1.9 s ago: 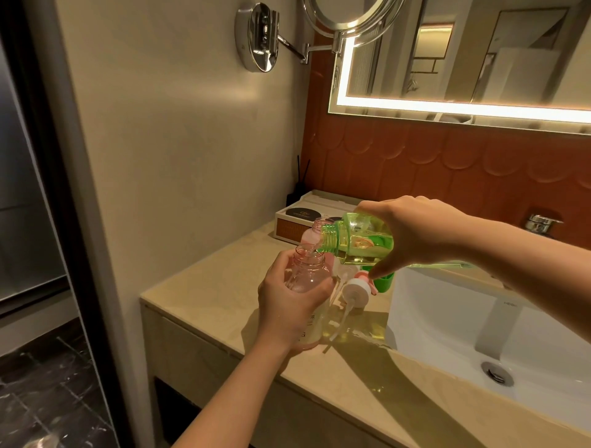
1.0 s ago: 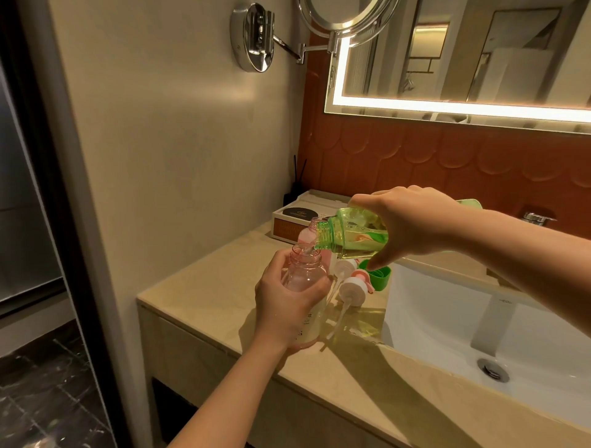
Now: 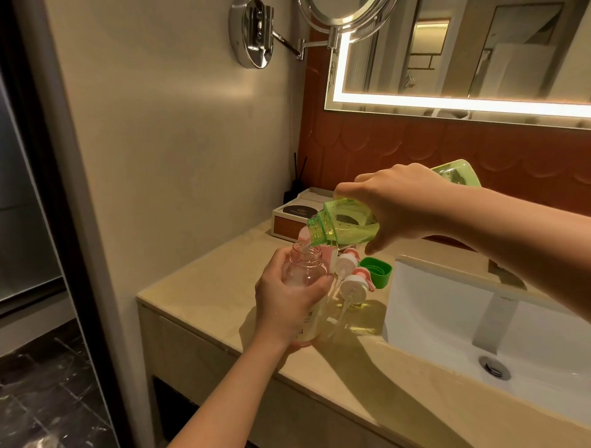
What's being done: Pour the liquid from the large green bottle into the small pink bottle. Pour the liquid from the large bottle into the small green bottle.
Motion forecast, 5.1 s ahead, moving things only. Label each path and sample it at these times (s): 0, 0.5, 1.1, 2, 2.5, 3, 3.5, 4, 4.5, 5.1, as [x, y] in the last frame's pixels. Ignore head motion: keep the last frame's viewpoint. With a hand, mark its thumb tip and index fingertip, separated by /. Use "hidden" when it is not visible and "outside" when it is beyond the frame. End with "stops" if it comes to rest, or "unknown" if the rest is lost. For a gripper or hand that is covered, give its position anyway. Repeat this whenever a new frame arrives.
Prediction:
large green bottle: [392, 204] [389, 193] [379, 182] [394, 225] [369, 190] [330, 208] [329, 211] stops
small pink bottle: [304, 297] [303, 296] [303, 294] [297, 294] [294, 291] [296, 294] [296, 291] [291, 279] [279, 273] [279, 273]
left hand: [336, 279]/[314, 255] [330, 278]/[312, 254] [339, 276]/[312, 254] [334, 276]/[313, 253] [325, 270]/[307, 247] [324, 270]/[306, 246] [324, 267]/[305, 244] [327, 258]/[291, 228] [413, 243]/[409, 212] outside
right hand: [357, 251]/[326, 186] [353, 244]/[315, 187] [344, 213]/[303, 185] [353, 227]/[373, 184] [357, 178]/[383, 165] [318, 210]/[334, 194] [318, 214]/[334, 195] [383, 213]/[389, 201] [511, 295]/[495, 283] outside

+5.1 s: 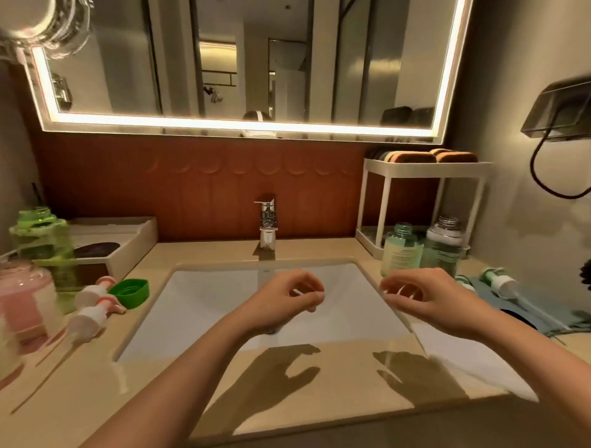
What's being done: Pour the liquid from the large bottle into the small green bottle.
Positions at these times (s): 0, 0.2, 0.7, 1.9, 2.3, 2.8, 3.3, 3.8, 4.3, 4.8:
large gray translucent bottle: [440, 259] [440, 259] [440, 259] [468, 268] [467, 267] [468, 267] [464, 266] [462, 268] [471, 253] [502, 283]
small green labeled bottle: hidden hidden hidden [436, 259] [432, 261] [433, 256] [415, 302] [413, 313] stops
left hand: [324, 291]/[328, 290] [374, 294]/[376, 292] [446, 276]/[424, 247] [447, 236]/[433, 219] [441, 237]/[432, 221] [436, 224]/[424, 211] [421, 268]/[412, 248] [429, 287]/[413, 257] [445, 311]/[412, 272] [434, 304]/[410, 274]
right hand: [381, 296]/[372, 287] [431, 285]/[427, 282] [459, 256]/[469, 237] [450, 253]/[474, 226] [449, 253]/[473, 225] [450, 253]/[476, 225] [444, 251]/[473, 232] [441, 250]/[472, 233] [449, 233]/[468, 214] [461, 274]/[468, 239]

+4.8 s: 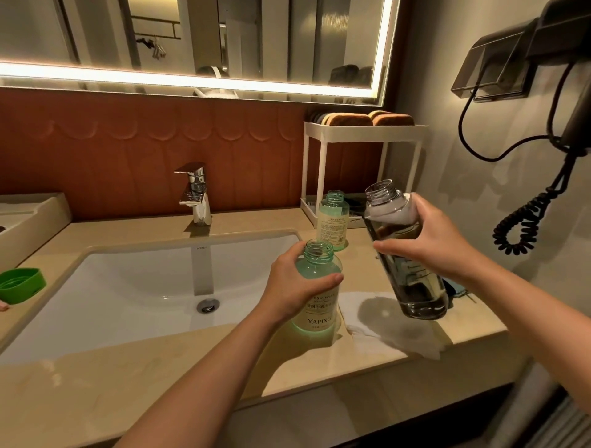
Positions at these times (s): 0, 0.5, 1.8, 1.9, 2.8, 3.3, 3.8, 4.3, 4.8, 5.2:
large gray translucent bottle: [404, 251] [411, 280] [401, 254] [402, 254] [410, 246] [412, 245] [409, 241] [407, 238] stops
right hand: [370, 244]/[380, 206] [370, 287]/[371, 240] [363, 277]/[352, 227] [363, 276]/[351, 226] [371, 272]/[354, 221] [371, 271]/[355, 219] [369, 269]/[351, 216] [368, 268]/[349, 213] stops

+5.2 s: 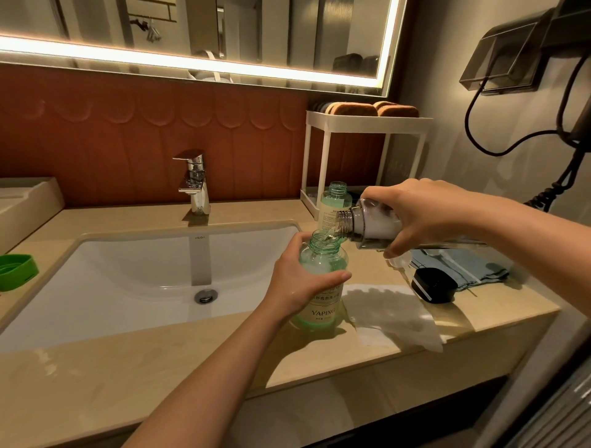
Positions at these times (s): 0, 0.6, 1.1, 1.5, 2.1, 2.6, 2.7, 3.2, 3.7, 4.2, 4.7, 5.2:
large gray translucent bottle: [416, 226] [415, 230] [403, 256] [408, 240] [446, 215] [445, 212] [443, 212] [438, 211] [435, 210] [432, 223] [402, 260] [412, 252]
small green labeled bottle: [319, 281] [320, 280] [322, 280] [334, 258] [363, 236] [371, 222] stops
small green labeled bottle: [334, 212] [334, 212] [334, 212] [334, 212] [334, 212] [334, 212] [334, 212] [335, 215] [332, 215] [336, 231] [331, 288] [333, 288]
left hand: [352, 275]/[323, 238] [346, 281]/[318, 241] [345, 279]/[319, 240] [360, 255]/[329, 221] [384, 231]/[358, 208] [387, 221]/[356, 197] [384, 214]/[357, 196] [349, 188]/[330, 177] [349, 184]/[336, 180] [360, 200]/[350, 186] [353, 256]/[345, 233] [354, 258]/[345, 237]
right hand: [378, 257]/[356, 200] [376, 258]/[357, 206] [367, 273]/[360, 222] [376, 240]/[384, 204] [423, 204]/[443, 171] [423, 200]/[445, 173] [423, 201]/[442, 174] [418, 202]/[435, 172] [416, 203]/[431, 173] [402, 220]/[419, 185] [363, 268]/[378, 221] [377, 274]/[378, 211]

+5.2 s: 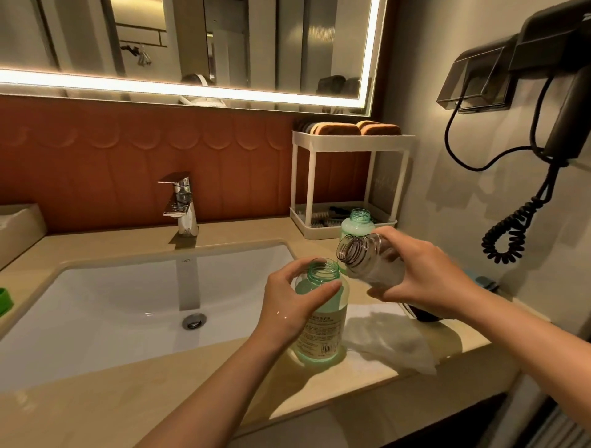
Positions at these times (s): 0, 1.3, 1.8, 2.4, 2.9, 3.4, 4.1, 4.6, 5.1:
large gray translucent bottle: [397, 272] [410, 250] [411, 246] [413, 238] [412, 237] [410, 237] [411, 228] [408, 217] [404, 205]
right hand: [363, 297]/[362, 231] [367, 279]/[348, 218] [370, 276]/[345, 217] [380, 277]/[354, 220] [385, 278]/[358, 223] [368, 285]/[344, 219] [376, 284]/[349, 222] [369, 269]/[334, 215] [361, 240]/[317, 211]

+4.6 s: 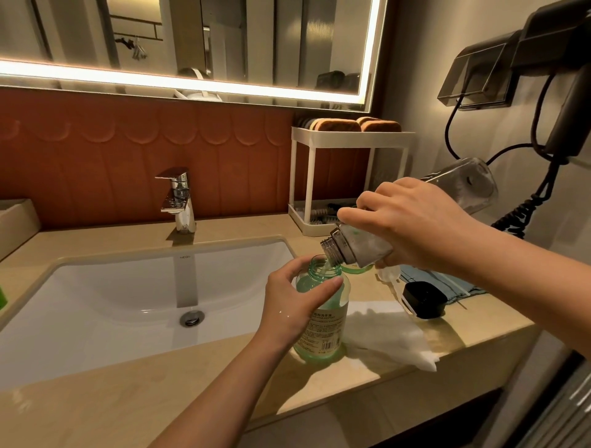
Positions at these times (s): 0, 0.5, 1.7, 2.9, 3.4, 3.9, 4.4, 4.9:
large gray translucent bottle: [411, 213] [408, 201] [390, 184] [401, 257] [420, 221] [392, 203] [374, 208] [373, 207]
left hand: [340, 277]/[328, 255] [337, 278]/[327, 255] [339, 277]/[328, 256] [349, 297]/[319, 257] [350, 318]/[324, 275] [346, 313]/[324, 271] stops
right hand: [371, 266]/[336, 211] [363, 236]/[319, 207] [346, 225]/[302, 212] [357, 259]/[368, 206] [404, 184]/[423, 181] [382, 184]/[404, 177] [363, 200]/[385, 192] [378, 242]/[393, 249]

